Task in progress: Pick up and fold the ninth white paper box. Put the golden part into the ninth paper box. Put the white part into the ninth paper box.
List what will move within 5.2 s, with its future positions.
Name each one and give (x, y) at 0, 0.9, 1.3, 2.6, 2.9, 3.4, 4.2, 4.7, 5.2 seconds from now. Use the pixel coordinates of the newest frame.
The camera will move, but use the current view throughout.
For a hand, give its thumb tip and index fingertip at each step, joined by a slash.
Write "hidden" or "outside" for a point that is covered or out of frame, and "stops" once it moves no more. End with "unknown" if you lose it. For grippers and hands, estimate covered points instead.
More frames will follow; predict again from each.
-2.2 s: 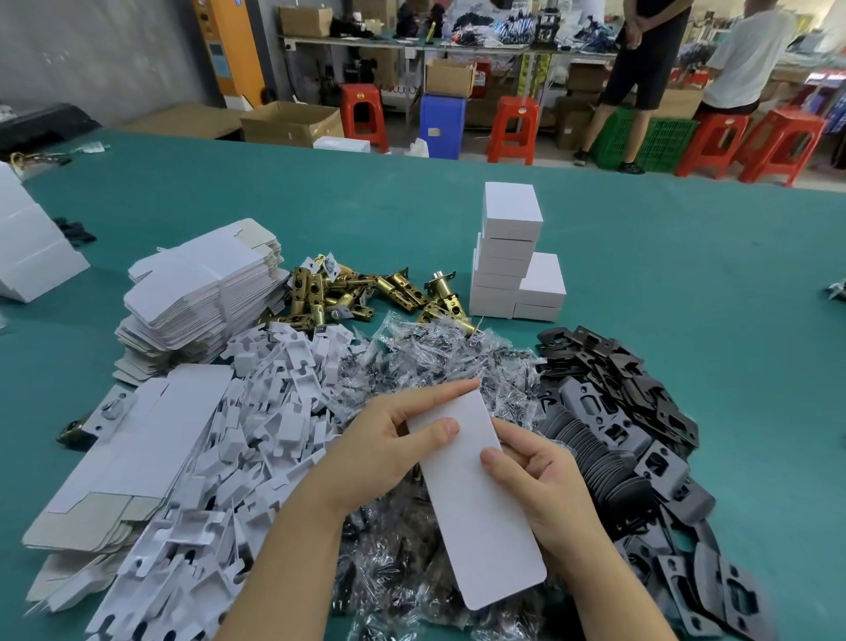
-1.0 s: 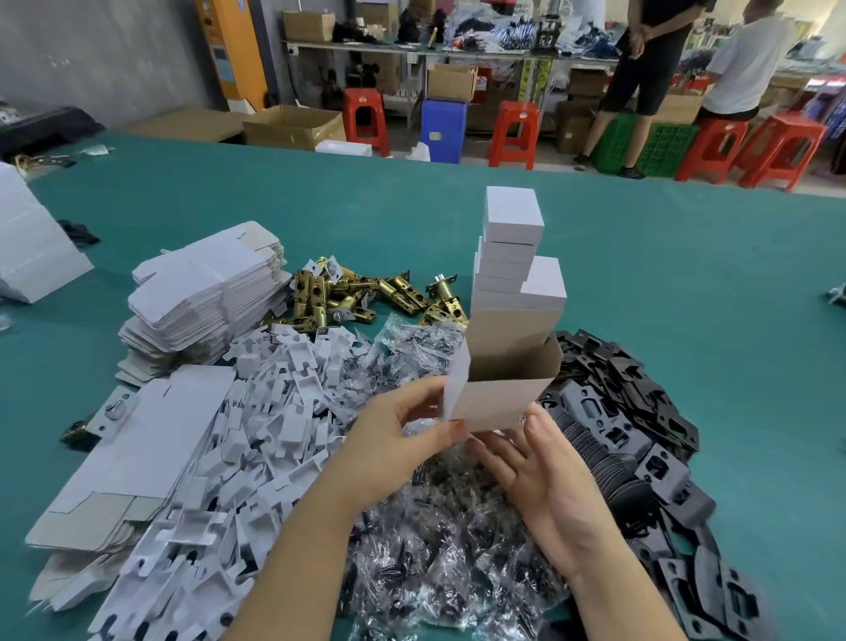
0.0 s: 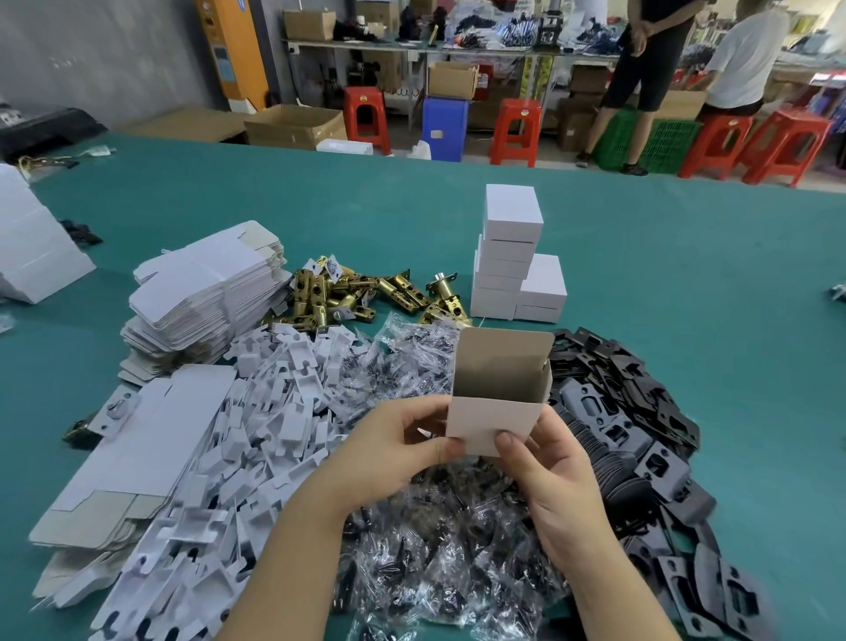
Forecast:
white paper box: (496, 403) (482, 403) (478, 403) (484, 406) (485, 416) (488, 424) (469, 423) (473, 417) (471, 417)
golden metal latch: (319, 304) (319, 304) (328, 310) (543, 371) hidden hidden hidden hidden hidden
left hand: (466, 441)/(482, 404) (301, 321)/(314, 309) (294, 310)/(319, 302) (485, 298)/(488, 292) (508, 360)/(519, 349) (517, 375)/(523, 372) (354, 333)/(356, 347) (337, 414)/(301, 389) (314, 392)/(325, 372)
right hand: (496, 436)/(498, 393) (484, 438)/(489, 404) (480, 437)/(488, 404) (494, 439)/(491, 400) (498, 435)/(490, 400) (484, 445)/(477, 403) (473, 457)/(485, 413) (475, 448)/(487, 408) (476, 451)/(483, 407)

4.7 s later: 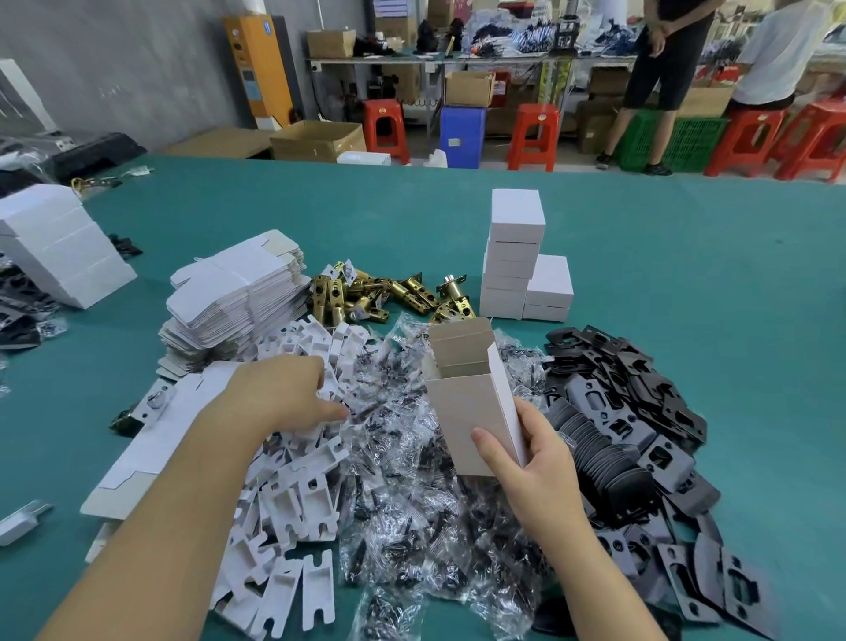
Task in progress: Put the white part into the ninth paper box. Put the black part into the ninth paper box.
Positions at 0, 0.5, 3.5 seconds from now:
white paper box: (473, 406) (470, 405) (454, 407)
black metal strike plate: (745, 589) (745, 589) (785, 613)
left hand: (350, 405)/(318, 383) (328, 384)/(339, 366) (751, 596)/(740, 570)

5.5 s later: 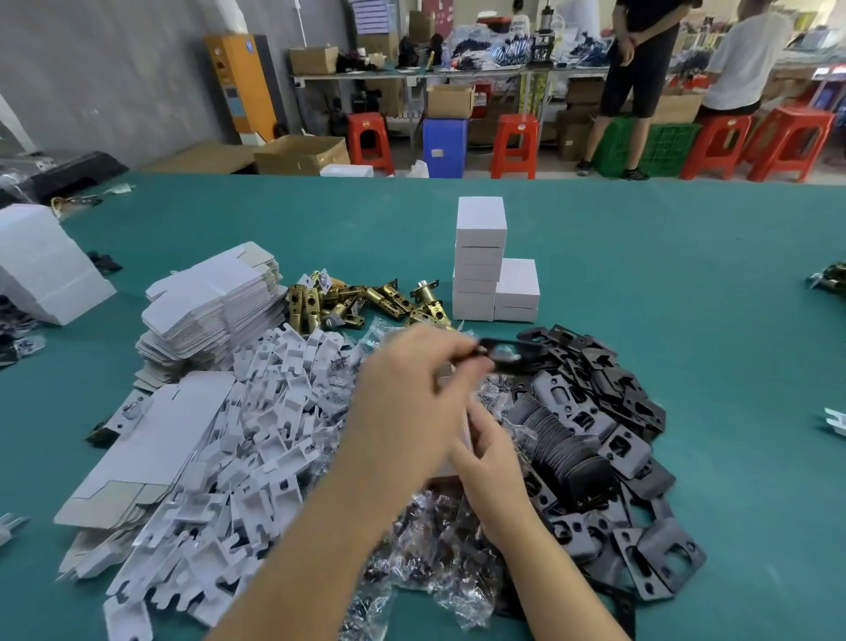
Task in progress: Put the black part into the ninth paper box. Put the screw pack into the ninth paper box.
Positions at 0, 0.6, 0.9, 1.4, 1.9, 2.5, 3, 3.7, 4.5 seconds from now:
white paper box: (456, 430) (432, 412) (435, 414) (443, 410) (465, 398) (465, 395) (465, 396) (446, 400) (447, 408)
black metal strike plate: (509, 353) (422, 359) (442, 374) hidden hidden hidden hidden hidden hidden
clear plastic screw pack: hidden hidden hidden hidden hidden (398, 404) (386, 380) (409, 307) (461, 365)
left hand: (487, 363)/(492, 356) (403, 330)/(411, 338) (426, 360)/(440, 372) (445, 366)/(454, 384) (388, 287)/(402, 305) (405, 400)/(397, 400) (373, 360)/(376, 362) (379, 300)/(402, 293) (452, 350)/(464, 357)
right hand: (429, 427)/(430, 406) (437, 424)/(435, 401) (437, 424)/(436, 399) (442, 421)/(442, 399) (461, 411)/(462, 385) (461, 411)/(467, 385) (457, 407)/(466, 386) (442, 419)/(448, 391) (440, 421)/(445, 393)

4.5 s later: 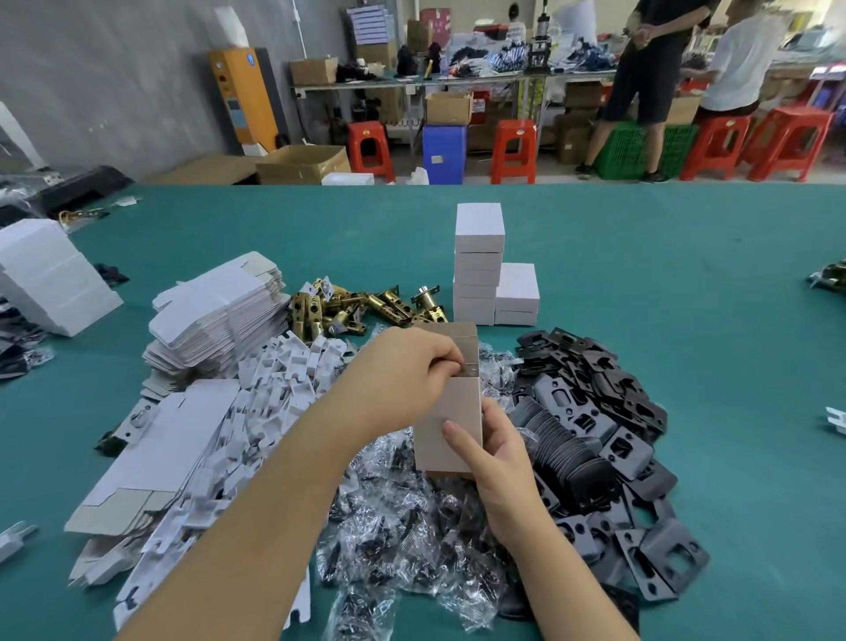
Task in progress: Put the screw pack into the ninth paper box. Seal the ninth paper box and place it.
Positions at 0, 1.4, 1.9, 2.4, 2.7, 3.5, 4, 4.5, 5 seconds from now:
clear plastic screw pack: (461, 370) hidden (461, 369) (452, 374) (441, 385) (429, 391) (432, 390) hidden hidden
left hand: (451, 355)/(464, 362) (483, 382)/(455, 401) (434, 347)/(433, 325) (423, 411)/(430, 366) (419, 416)/(431, 373) (402, 390)/(446, 372) (404, 359)/(436, 389) (417, 372)/(435, 365) (414, 375)/(432, 356)
right hand: (441, 425)/(446, 397) (436, 424)/(443, 394) (446, 423)/(452, 390) (451, 420)/(460, 380) (467, 415)/(479, 367) (467, 420)/(462, 379) (467, 419)/(462, 379) (463, 421)/(457, 384) (462, 423)/(456, 383)

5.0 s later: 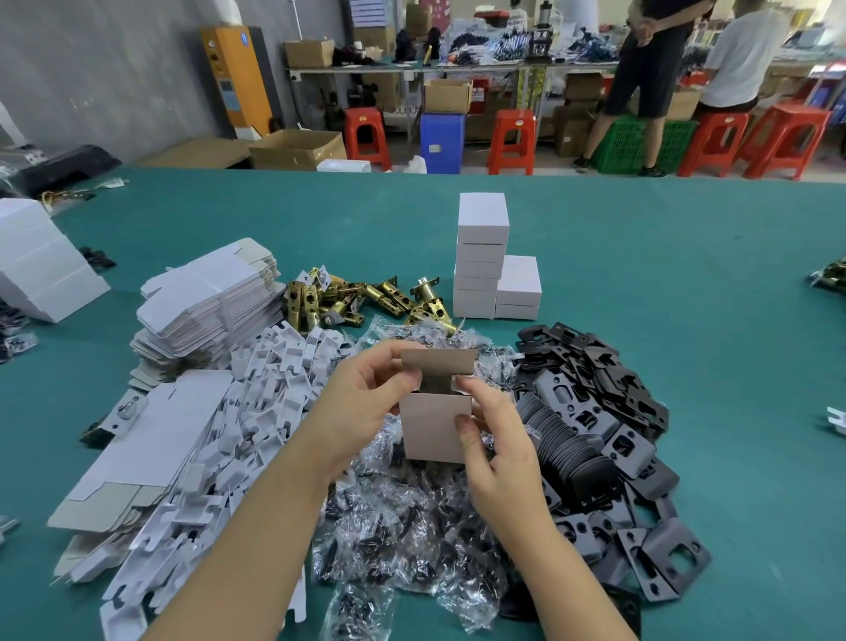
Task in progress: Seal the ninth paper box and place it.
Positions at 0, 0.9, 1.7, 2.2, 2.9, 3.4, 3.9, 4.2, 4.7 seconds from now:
left hand: (416, 370)/(435, 351) (430, 401)/(448, 360) (443, 403)/(453, 368) (443, 406)/(455, 372) (447, 411)/(460, 383) (431, 412)/(458, 381) (431, 419)/(450, 379) (428, 422)/(445, 378) (421, 424)/(440, 376)
right hand: (464, 419)/(458, 379) (466, 415)/(481, 369) (473, 409)/(468, 375) (476, 410)/(481, 370) (479, 413)/(475, 379) (481, 414)/(464, 381) (475, 420)/(458, 385) (465, 420)/(462, 382) (446, 432)/(461, 378)

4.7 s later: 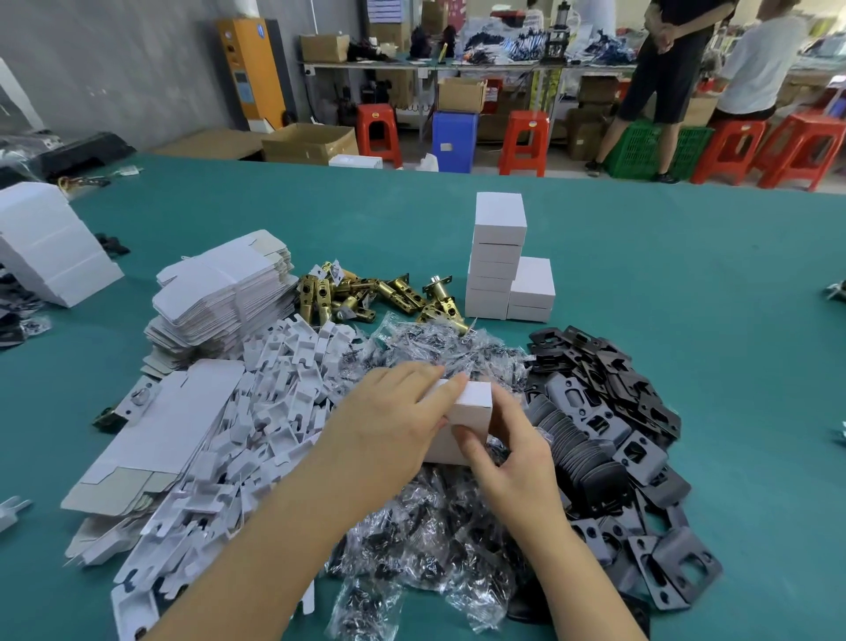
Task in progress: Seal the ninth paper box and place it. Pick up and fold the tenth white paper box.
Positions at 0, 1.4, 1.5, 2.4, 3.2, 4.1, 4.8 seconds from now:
white paper box: (459, 422) (564, 326) (579, 301) (536, 273) stops
left hand: (434, 422)/(455, 375) (433, 375)/(438, 349) (441, 380)/(448, 355) (441, 380)/(451, 359) (436, 370)/(449, 367) (320, 334)/(322, 347) (222, 374)/(226, 366)
right hand: (458, 431)/(475, 378) (582, 327)/(587, 320) (593, 300)/(601, 291) (560, 273)/(559, 277) (417, 408)/(424, 376) (427, 433)/(431, 406) (426, 433)/(431, 407)

